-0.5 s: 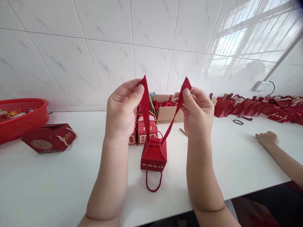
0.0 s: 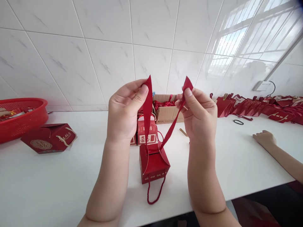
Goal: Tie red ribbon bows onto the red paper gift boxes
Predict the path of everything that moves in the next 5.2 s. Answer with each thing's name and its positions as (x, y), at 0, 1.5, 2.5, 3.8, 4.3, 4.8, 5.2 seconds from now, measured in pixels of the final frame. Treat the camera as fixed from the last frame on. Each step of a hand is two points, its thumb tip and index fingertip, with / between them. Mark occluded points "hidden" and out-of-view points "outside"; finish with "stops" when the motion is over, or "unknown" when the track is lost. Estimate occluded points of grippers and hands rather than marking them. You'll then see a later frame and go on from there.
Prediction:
red paper gift box with cord handles: (154, 164) (154, 165) (154, 165) (155, 163) (155, 156) (155, 159) (157, 159)
red satin ribbon: (154, 127) (159, 114) (159, 112) (155, 155) (155, 149) stops
left hand: (148, 88)/(149, 82) (158, 114)/(162, 117) (153, 112)/(156, 108) (96, 158)/(96, 158) (102, 153)/(103, 147) (151, 169)/(150, 141) (152, 168)/(149, 140)
right hand: (188, 91)/(182, 91) (165, 112)/(159, 115) (166, 107)/(158, 106) (213, 153)/(210, 154) (203, 146)/(204, 141) (162, 170)/(155, 136) (164, 170)/(157, 136)

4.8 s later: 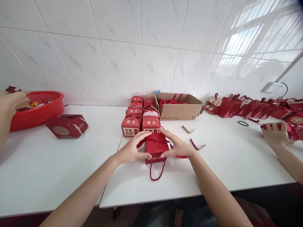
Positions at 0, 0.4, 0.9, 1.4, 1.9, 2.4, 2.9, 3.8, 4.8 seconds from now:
red satin ribbon: (156, 140) (156, 140) (157, 139) (157, 139) (157, 141) (157, 141) (165, 135) (163, 138) (161, 137)
left hand: (152, 155)/(152, 132) (153, 155)/(152, 132) (149, 136)/(147, 145) (148, 138)/(148, 144) (146, 140)/(140, 146) (145, 139)/(139, 146) (161, 139)/(157, 133) (159, 134)/(159, 133) (155, 136)/(151, 142)
right hand: (161, 157)/(158, 128) (163, 158)/(159, 128) (166, 144)/(173, 149) (168, 137)/(174, 142) (168, 140)/(174, 143) (174, 137)/(176, 145) (174, 136)/(170, 136) (164, 138)/(163, 141) (164, 137)/(163, 138)

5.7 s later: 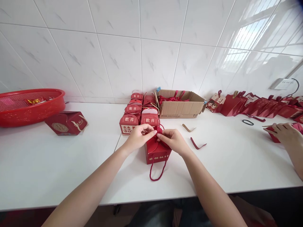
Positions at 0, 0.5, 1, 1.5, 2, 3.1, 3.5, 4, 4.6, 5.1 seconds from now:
red satin ribbon: (157, 132) (157, 135) (155, 136) (155, 135) (154, 135) (158, 138) (155, 138) (156, 139) stops
left hand: (157, 131)/(154, 134) (157, 136)/(153, 132) (157, 136)/(153, 134) (154, 136)/(153, 134) (153, 136)/(154, 134) (156, 138)/(155, 138) (152, 136)/(153, 136) (151, 136)/(154, 137) (153, 139)/(156, 139) (153, 138)/(156, 136)
right hand: (157, 134)/(158, 139) (159, 134)/(164, 128) (157, 140)/(153, 135) (158, 136)/(155, 137) (154, 136)/(155, 143) (182, 140)/(179, 138) (167, 129)/(167, 127) (162, 138)/(165, 141) (165, 134)/(159, 132) (166, 139)/(156, 138)

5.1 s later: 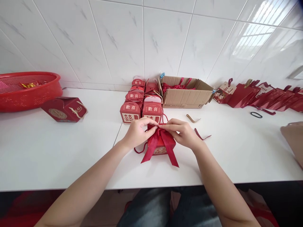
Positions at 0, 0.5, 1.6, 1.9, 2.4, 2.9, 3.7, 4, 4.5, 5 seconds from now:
left hand: (156, 127)/(159, 126) (154, 126)/(158, 123) (158, 132)/(158, 133) (161, 136)/(156, 134) (158, 126)/(157, 134) (157, 129)/(150, 131) (154, 127)/(146, 130) (150, 132)/(148, 130) (150, 134)/(149, 131) (151, 126)/(155, 121)
right hand: (169, 129)/(159, 128) (171, 133)/(157, 137) (166, 131)/(168, 131) (165, 132)/(168, 133) (165, 132)/(159, 132) (169, 136)/(157, 136) (174, 127)/(169, 120) (169, 127)/(166, 121) (169, 127)/(164, 122) (173, 129)/(165, 125)

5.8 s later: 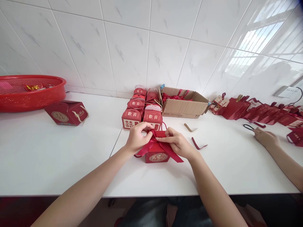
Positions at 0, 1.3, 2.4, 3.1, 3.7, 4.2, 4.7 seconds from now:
left hand: (150, 132)/(153, 130) (151, 136)/(153, 136) (159, 134)/(148, 140) (157, 131)/(151, 140) (153, 124)/(150, 139) stops
right hand: (169, 139)/(155, 140) (170, 140)/(167, 130) (158, 140)/(170, 136) (161, 135)/(169, 134) (170, 126)/(170, 132) (170, 126)/(168, 135) (171, 126)/(167, 136)

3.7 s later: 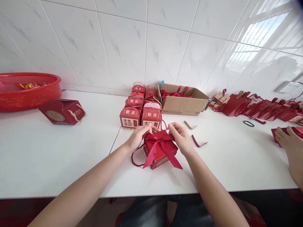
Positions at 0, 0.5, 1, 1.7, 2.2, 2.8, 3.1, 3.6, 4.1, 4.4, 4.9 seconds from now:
red paper gift box with cord handles: (160, 151) (160, 151) (160, 152) (159, 150) (159, 153) (168, 138) (170, 138) (202, 121) (233, 129) (233, 122) (234, 115)
red satin ribbon: (159, 140) (159, 140) (159, 140) (158, 139) (159, 141) (167, 140) (168, 139) (214, 117) (236, 123) (240, 120) (240, 111)
left hand: (152, 123)/(149, 138) (153, 123)/(149, 139) (154, 124)/(148, 137) (149, 121)/(155, 127) (149, 132)/(150, 134) (150, 133)/(147, 130) (151, 134)/(148, 131) (150, 131)/(150, 135) stops
right hand: (169, 124)/(169, 131) (170, 124)/(167, 133) (170, 124)/(167, 134) (184, 120)/(172, 122) (168, 164)/(159, 138) (174, 144)/(175, 122) (174, 144)/(175, 121) (200, 130)/(207, 121) (230, 131)/(246, 137) (234, 130)/(235, 128) (231, 129)/(235, 126)

